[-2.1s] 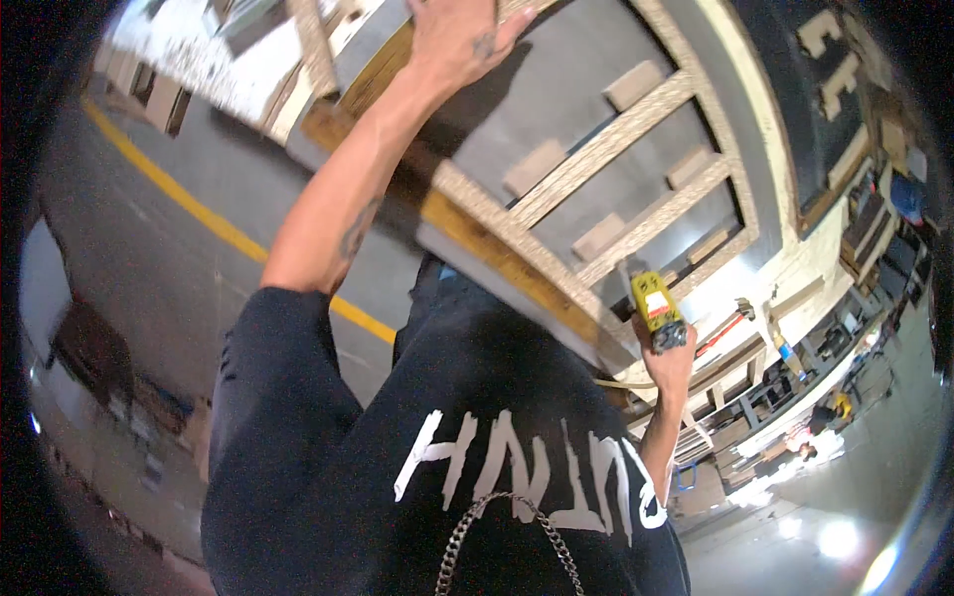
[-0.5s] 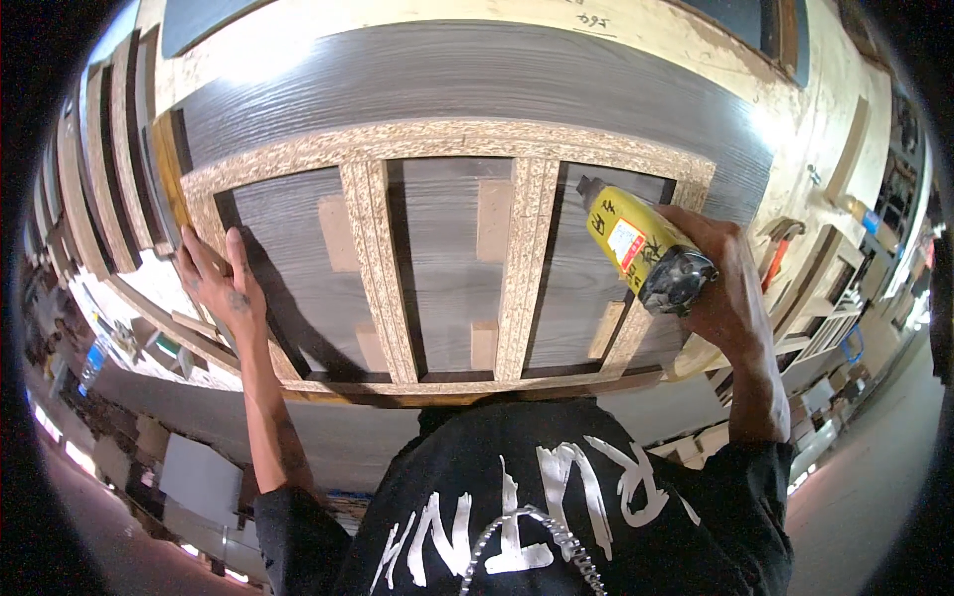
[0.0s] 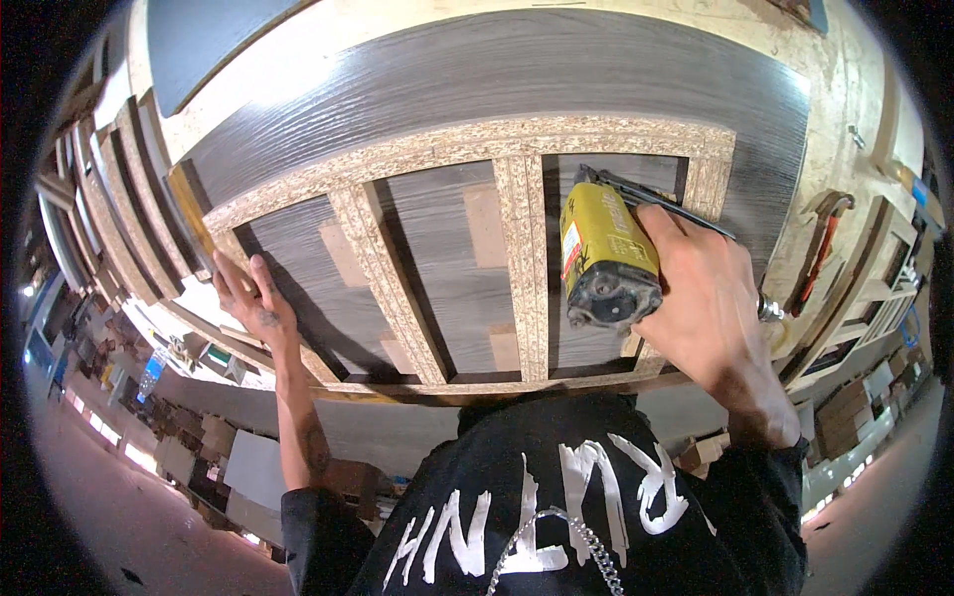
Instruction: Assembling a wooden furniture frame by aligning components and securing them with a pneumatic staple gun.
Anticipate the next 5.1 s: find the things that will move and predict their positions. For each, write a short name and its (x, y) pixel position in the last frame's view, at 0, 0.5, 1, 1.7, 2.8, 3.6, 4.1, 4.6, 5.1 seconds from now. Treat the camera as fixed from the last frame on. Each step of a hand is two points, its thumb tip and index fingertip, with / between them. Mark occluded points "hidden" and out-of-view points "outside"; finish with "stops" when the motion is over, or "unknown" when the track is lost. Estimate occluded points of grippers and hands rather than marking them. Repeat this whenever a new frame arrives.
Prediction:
yellow pneumatic staple gun: (608, 250) (610, 242) (499, 458) (521, 588) (497, 592) (501, 594) outside outside outside
strip of metal staples: hidden hidden hidden hidden (231, 350) (209, 410) (311, 562) (297, 546) hidden
left hand: (254, 257)/(223, 248) (267, 243)/(252, 230) (244, 320)/(239, 314) (261, 331)/(249, 317) (236, 354)/(218, 354) (196, 419)/(188, 409) outside/(323, 574) outside/(350, 563) outside
right hand: (633, 283)/(650, 235) (593, 274)/(619, 244) (476, 455)/(494, 441) (496, 577)/(519, 567) (473, 583)/(485, 565) (476, 586)/(488, 565) outside outside outside

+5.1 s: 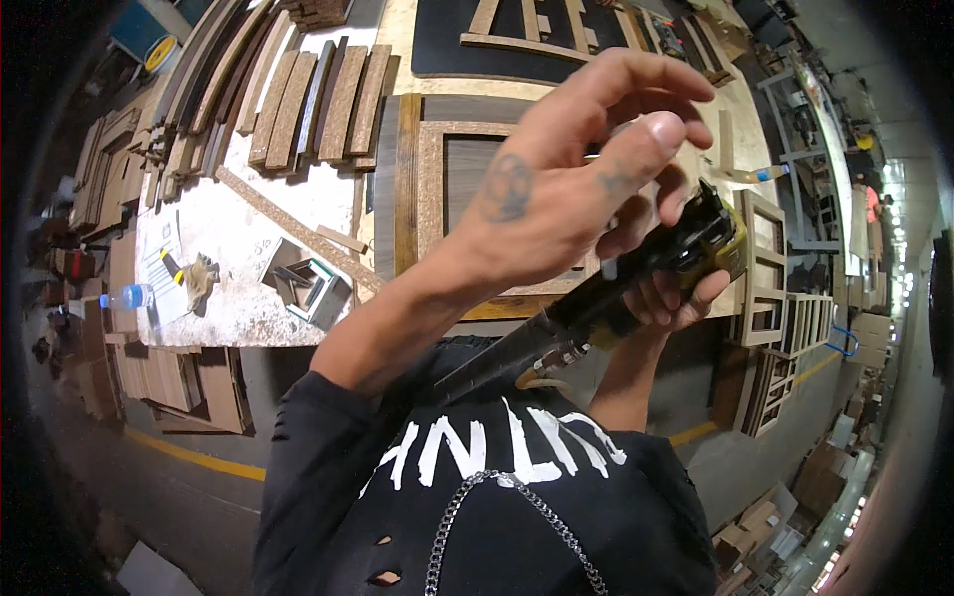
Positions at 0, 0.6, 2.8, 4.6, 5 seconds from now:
yellow pneumatic staple gun: (693, 250) (684, 239) (684, 308) (693, 305) (705, 290)
left hand: (681, 132)/(693, 99) (639, 111)/(633, 107) (680, 236)/(670, 196) (589, 255)/(573, 233) (580, 254)/(568, 233)
right hand: (729, 281)/(673, 220) (710, 261)/(632, 211) (685, 317)/(685, 300) (689, 300)/(685, 284) (697, 291)/(693, 269)

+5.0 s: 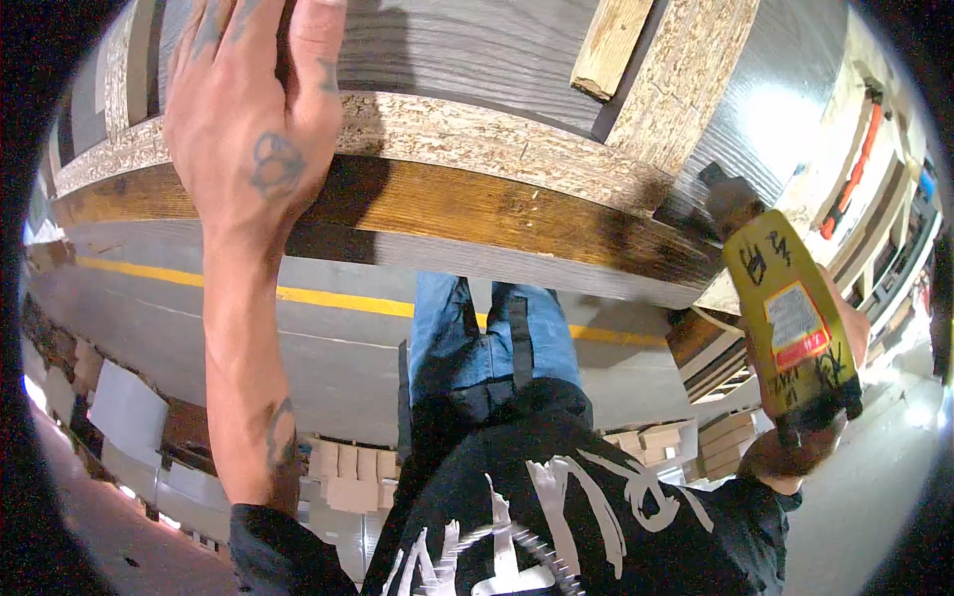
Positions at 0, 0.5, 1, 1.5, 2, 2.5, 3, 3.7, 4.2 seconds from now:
yellow pneumatic staple gun: (784, 310) (744, 223) (748, 220) (760, 201) stops
chipboard ladder frame: (402, 37) (402, 37) (402, 37) (408, 34) (412, 32) (418, 34) (420, 30) (408, 33) (415, 21)
left hand: outside outside (383, 37)/outside (553, 209)/(524, 109) (560, 208)/(556, 111) (584, 217)/(578, 132) (571, 213)/(568, 123) (556, 206)/(532, 118) (556, 208)/(530, 105)
right hand: (768, 296)/(797, 236) (737, 272)/(794, 207) (792, 212)/(767, 198) (763, 197)/(769, 81) (679, 95)/outside (697, 98)/(665, 4) (699, 96)/(665, 7) (696, 97)/(666, 13) unknown

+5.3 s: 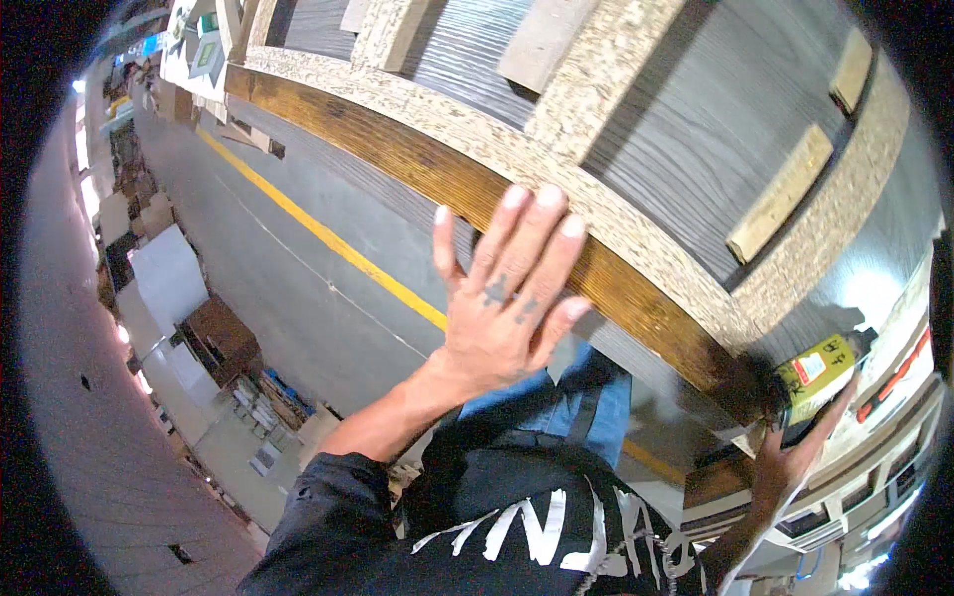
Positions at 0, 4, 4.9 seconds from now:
yellow pneumatic staple gun: (814, 378) (456, 98) (306, 78)
right hand: (785, 420)/(853, 374) (557, 291)/(606, 202) (389, 211)/(492, 130)

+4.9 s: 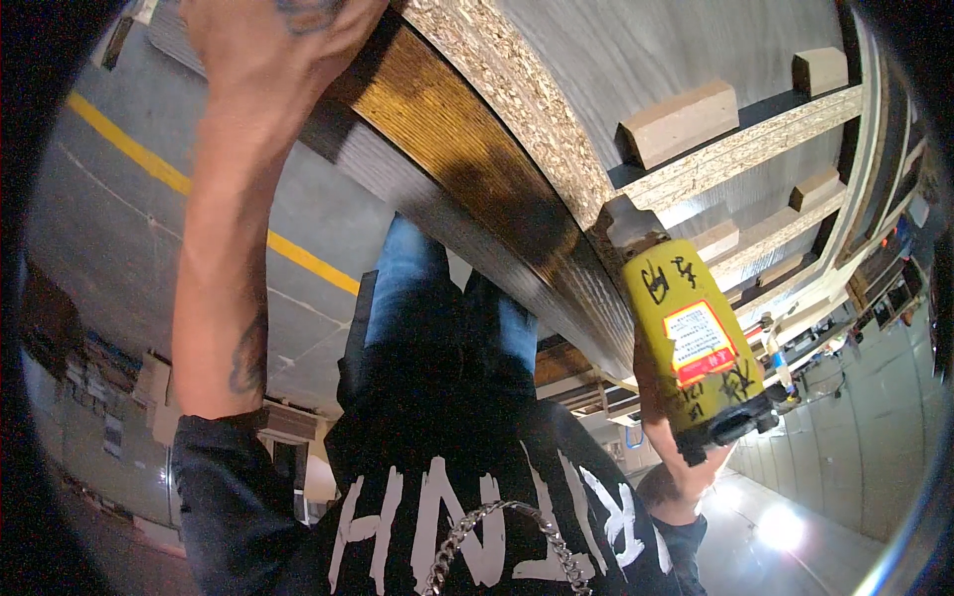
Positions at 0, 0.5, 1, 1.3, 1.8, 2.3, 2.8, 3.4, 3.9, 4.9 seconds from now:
yellow pneumatic staple gun: (692, 334) (690, 338) (706, 323) (720, 317) (779, 322) (824, 302) (876, 239) (876, 243) (864, 215) (854, 209)
right hand: (635, 372)/(667, 315) (655, 391)/(690, 343) (675, 369)/(709, 332) (691, 370)/(723, 325) (764, 351)/(778, 298) (828, 322)/(817, 276) (900, 266)/(854, 212) (878, 247)/(870, 217) (864, 234)/(866, 191) (852, 231)/(858, 187)

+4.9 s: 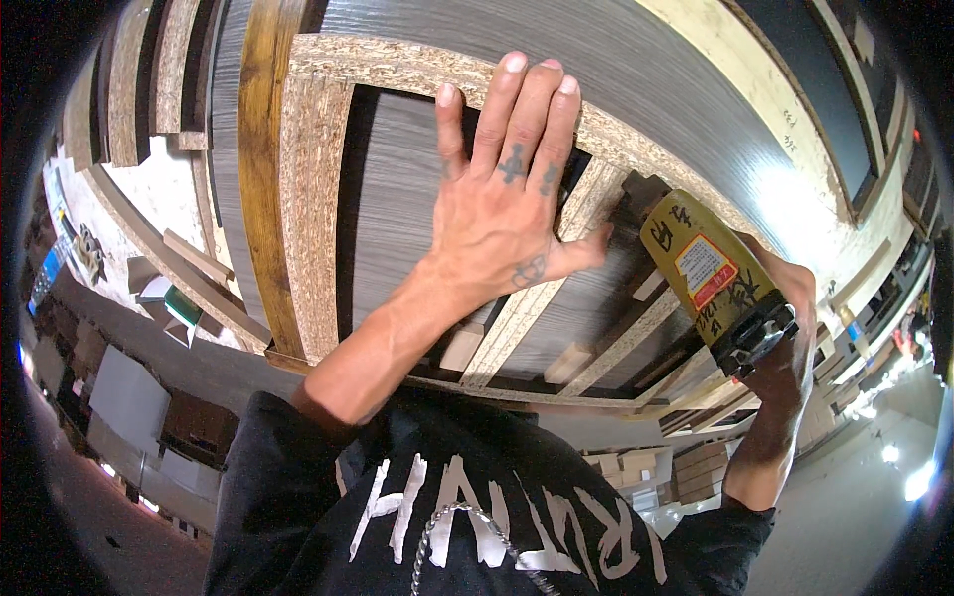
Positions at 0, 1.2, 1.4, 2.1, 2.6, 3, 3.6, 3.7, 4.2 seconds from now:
yellow pneumatic staple gun: (711, 274) (709, 261) (711, 254) (690, 224) (774, 302) (772, 291) (775, 287) (775, 287) (773, 272)
left hand: (599, 230)/(571, 85) (604, 248)/(577, 89) (604, 247)/(579, 87) (607, 229)/(576, 78) (596, 209)/(602, 92) (590, 207)/(575, 72) stops
right hand: (709, 305)/(725, 231) (692, 287)/(707, 248) (687, 290)/(698, 228) (689, 296)/(710, 243) (755, 337)/(773, 288) (754, 323)/(771, 283) (760, 315)/(770, 281) (759, 315)/(770, 276) (760, 330)/(775, 265)

